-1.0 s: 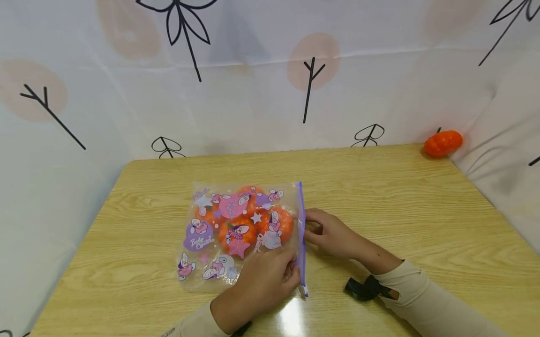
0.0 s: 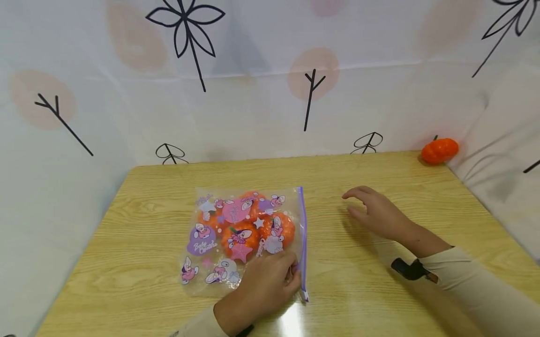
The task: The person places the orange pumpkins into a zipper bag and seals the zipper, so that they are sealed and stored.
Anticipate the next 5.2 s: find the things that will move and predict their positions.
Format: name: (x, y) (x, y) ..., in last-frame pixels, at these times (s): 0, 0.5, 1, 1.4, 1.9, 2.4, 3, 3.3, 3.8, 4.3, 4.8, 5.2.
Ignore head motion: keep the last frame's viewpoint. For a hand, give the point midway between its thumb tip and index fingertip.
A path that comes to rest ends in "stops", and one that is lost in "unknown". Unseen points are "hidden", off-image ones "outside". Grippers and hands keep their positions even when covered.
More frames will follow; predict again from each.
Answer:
small orange pumpkin: (440, 152) (440, 152) (440, 152) (440, 152) (440, 152) (440, 152) (438, 151) (437, 151) (438, 153) (436, 156) (428, 159) (410, 166)
right hand: (354, 204) (374, 197) (388, 187) (402, 176) (424, 166) (437, 151) (439, 148) (438, 147) (447, 156) (448, 157) (438, 161) (423, 168)

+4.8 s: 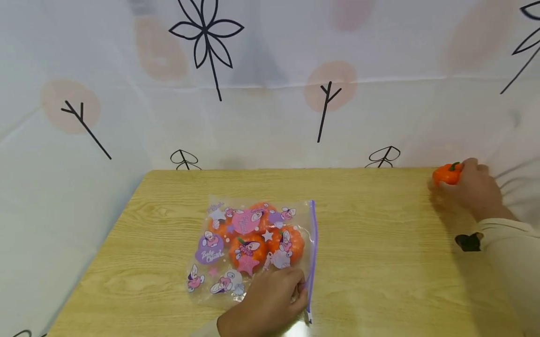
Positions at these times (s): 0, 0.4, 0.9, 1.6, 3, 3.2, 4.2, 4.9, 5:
small orange pumpkin: (450, 176) (430, 183) (414, 197) (375, 223) (325, 263) (324, 264) (316, 272) (319, 256) (319, 253)
right hand: (461, 178) (444, 185) (427, 200) (390, 229) (340, 264) (339, 266) (333, 275) (332, 258) (331, 255)

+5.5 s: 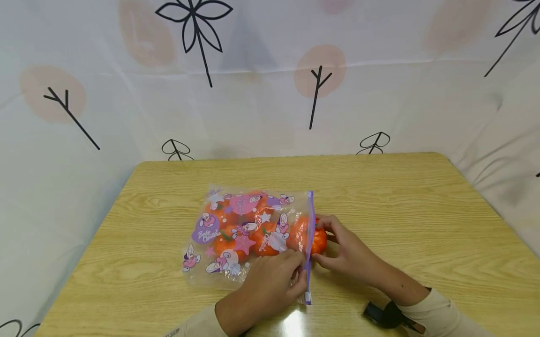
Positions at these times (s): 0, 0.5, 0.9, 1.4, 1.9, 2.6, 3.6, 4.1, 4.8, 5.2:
small orange pumpkin: (308, 237) (303, 241) (302, 238) (297, 234) (295, 233) (294, 233) (288, 229) (284, 227) (279, 225) (277, 226)
right hand: (324, 244) (317, 246) (314, 239) (316, 238) (316, 238) (315, 239) (314, 239) (311, 241) (310, 245) (310, 248)

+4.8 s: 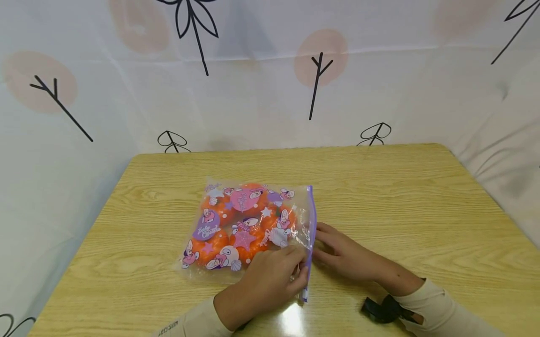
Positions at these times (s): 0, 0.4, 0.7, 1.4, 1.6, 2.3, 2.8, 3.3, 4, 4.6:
left hand: (312, 271) (314, 270) (313, 273) (311, 297) (309, 298) (306, 290) (306, 290) (308, 290) (311, 287) (314, 285)
right hand: (311, 241) (311, 243) (312, 238) (321, 251) (324, 261) (319, 288) (311, 295) (312, 289) (315, 285) (317, 281)

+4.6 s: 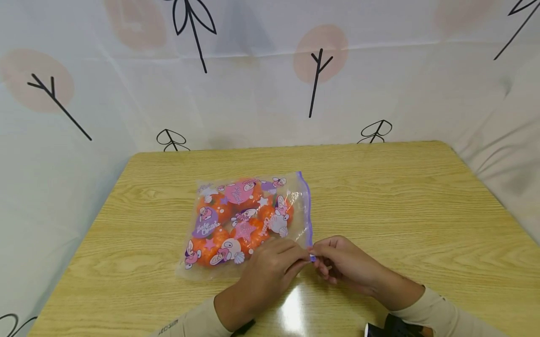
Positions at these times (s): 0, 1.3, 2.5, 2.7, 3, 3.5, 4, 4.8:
left hand: (319, 262) (314, 260) (316, 265) (317, 267) (319, 268) (313, 272) (311, 274) (309, 258)
right hand: (321, 259) (318, 259) (319, 239) (319, 234) (316, 226) (314, 217) (312, 217) (308, 220)

